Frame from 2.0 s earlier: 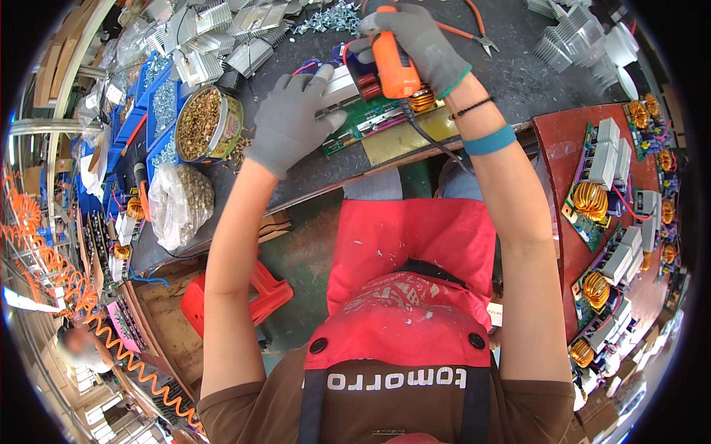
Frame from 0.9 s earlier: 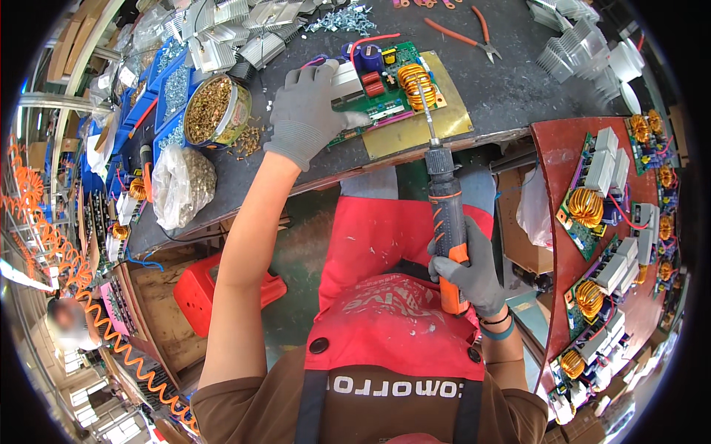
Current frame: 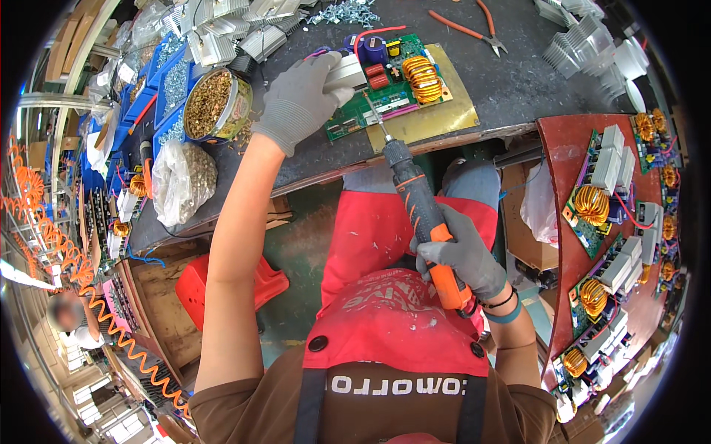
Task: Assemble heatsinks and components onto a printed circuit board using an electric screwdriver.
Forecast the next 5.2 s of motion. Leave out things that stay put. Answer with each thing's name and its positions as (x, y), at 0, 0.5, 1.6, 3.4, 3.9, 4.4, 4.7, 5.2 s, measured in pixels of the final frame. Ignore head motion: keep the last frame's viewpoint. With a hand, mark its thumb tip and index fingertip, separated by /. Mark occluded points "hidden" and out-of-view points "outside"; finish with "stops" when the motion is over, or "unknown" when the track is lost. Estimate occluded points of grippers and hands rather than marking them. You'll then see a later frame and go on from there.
orange and black electric screwdriver: (424, 216) (422, 205) (407, 208) (407, 207) (408, 207) (404, 207) stops
right hand: (422, 250)/(419, 226) (421, 235)/(421, 221) (396, 230)/(402, 209) (400, 234)/(401, 212) (400, 233)/(402, 210) (395, 232)/(399, 213) (393, 233)/(397, 213) (389, 234)/(397, 212)

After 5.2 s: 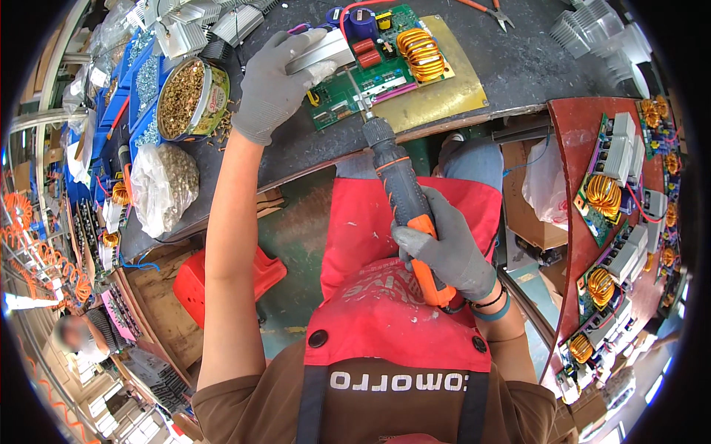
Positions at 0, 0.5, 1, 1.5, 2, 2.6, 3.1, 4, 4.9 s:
orange and black electric screwdriver: (405, 201) (405, 198) (413, 195) (421, 202) (444, 226) (459, 222) (447, 221) (435, 217) (426, 233)
left hand: (330, 69)/(321, 34) (328, 70)/(321, 35) (328, 68)/(321, 34) (329, 71)/(319, 36) (239, 72)/(238, 70) outside outside (252, 41)/(256, 36) (293, 106)/(307, 91)
right hand: (394, 233)/(400, 205) (395, 230)/(398, 207) (428, 215)/(393, 196) (431, 242)/(410, 213) (451, 276)/(437, 222) (459, 271)/(449, 216) (449, 268)/(438, 214) (444, 268)/(430, 214) (431, 288)/(415, 223)

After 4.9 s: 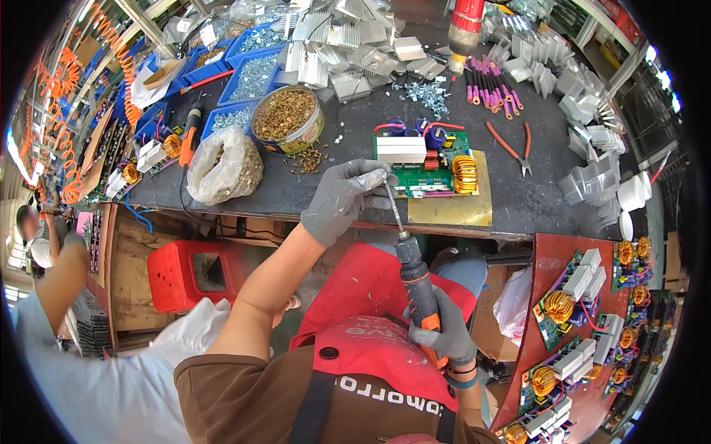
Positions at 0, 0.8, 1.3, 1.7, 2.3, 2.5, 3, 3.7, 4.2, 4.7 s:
orange and black electric screwdriver: (420, 296) (417, 295) (407, 282) (402, 276) (403, 273) (402, 272) (400, 272) (401, 270) (404, 271) (398, 271)
small silver screw: (386, 179) (390, 181) (397, 170) (392, 169) (391, 168) (391, 167) (392, 166) (391, 167) hidden hidden
left hand: (377, 174)/(387, 168) (384, 176)/(394, 175) (381, 165)/(392, 135) (380, 166)/(394, 138) stops
right hand: (412, 335)/(413, 289) (405, 332)/(414, 286) (394, 311)/(402, 277) (388, 301)/(394, 273) (395, 294)/(394, 269) (395, 295)/(394, 268) (391, 295)/(392, 271) (386, 293)/(392, 269) (403, 290)/(391, 274) (399, 292)/(387, 269)

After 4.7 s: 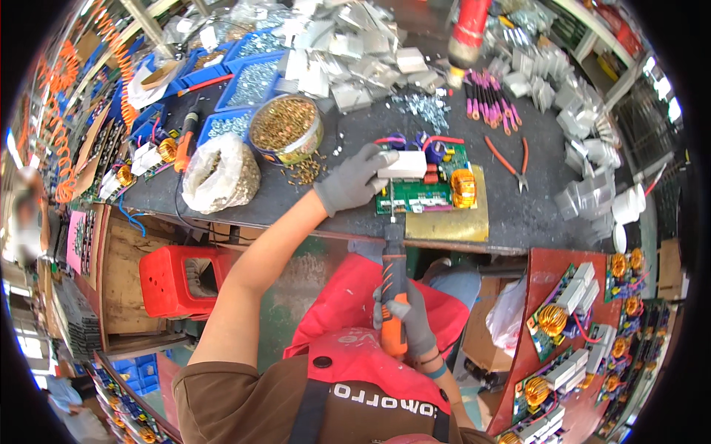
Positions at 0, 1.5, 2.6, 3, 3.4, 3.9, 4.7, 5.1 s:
orange and black electric screwdriver: (394, 285) (429, 309) (425, 308) (423, 305) (422, 308) (418, 314) (419, 315) (414, 309)
small silver screw: hidden hidden hidden hidden hidden (401, 198) (402, 202) (418, 197)
left hand: (383, 182)/(395, 155) (392, 106)/(395, 96) (408, 126)/(408, 115) (385, 117)/(391, 110) (383, 169)/(391, 152) (393, 188)/(410, 189) (402, 193)/(418, 190) (426, 186)/(440, 183)
right hand: (395, 306)/(384, 282) (413, 337)/(426, 302) (410, 337)/(422, 305) (408, 337)/(418, 300) (408, 348)/(418, 300) (406, 354)/(414, 308) (402, 353)/(417, 306) (401, 346)/(419, 298)

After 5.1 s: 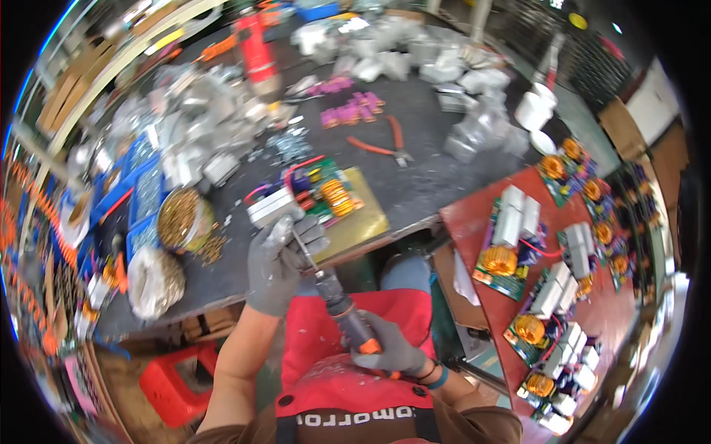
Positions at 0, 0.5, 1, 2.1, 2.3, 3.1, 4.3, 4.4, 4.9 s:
orange and black electric screwdriver: (350, 322) (442, 308) (440, 305) (394, 311) (391, 311) (366, 321) (362, 332) (361, 331) (353, 334)
short finned aluminium heatsink: hidden (457, 149) (409, 169) (280, 233) stops
small silver screw: (292, 230) (469, 190) (463, 190) (383, 188) (375, 190) (324, 221) (312, 234) (310, 235) (297, 246)
left hand: (284, 221)/(305, 208) (445, 160)/(442, 123) (401, 188)/(397, 161) (284, 247)/(278, 221) (283, 246)/(278, 221) (279, 250)/(279, 221) (284, 247)/(279, 223) stops
right hand: (355, 359)/(352, 310) (420, 337)/(433, 304) (422, 335)/(432, 305) (382, 343)/(388, 304) (380, 344)/(384, 305) (362, 352)/(359, 315) (359, 360)/(357, 325) (359, 360)/(356, 326) (353, 360)/(348, 327)

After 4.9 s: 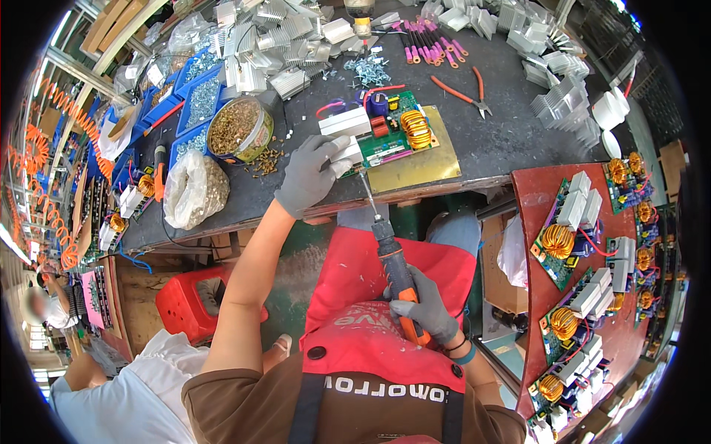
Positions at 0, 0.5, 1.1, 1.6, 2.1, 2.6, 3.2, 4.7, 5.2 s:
orange and black electric screwdriver: (399, 277) (392, 271) (387, 271) (385, 270) (385, 271) (387, 267) (390, 266) (414, 280) (416, 290)
left hand: (347, 164)/(347, 140) (346, 165)/(346, 140) (344, 174)/(349, 140) (342, 172)/(347, 141) (343, 172)/(347, 142) (342, 174)/(348, 142) (345, 171)/(345, 143) (294, 143)/(293, 137) (332, 187)/(333, 179)
right hand: (392, 306)/(393, 270) (391, 295)/(383, 266) (398, 289)/(380, 285) (381, 301)/(378, 271) (378, 302)/(379, 270) (382, 298)/(380, 267) (399, 291)/(375, 272) (412, 314)/(408, 274) (418, 329)/(404, 283)

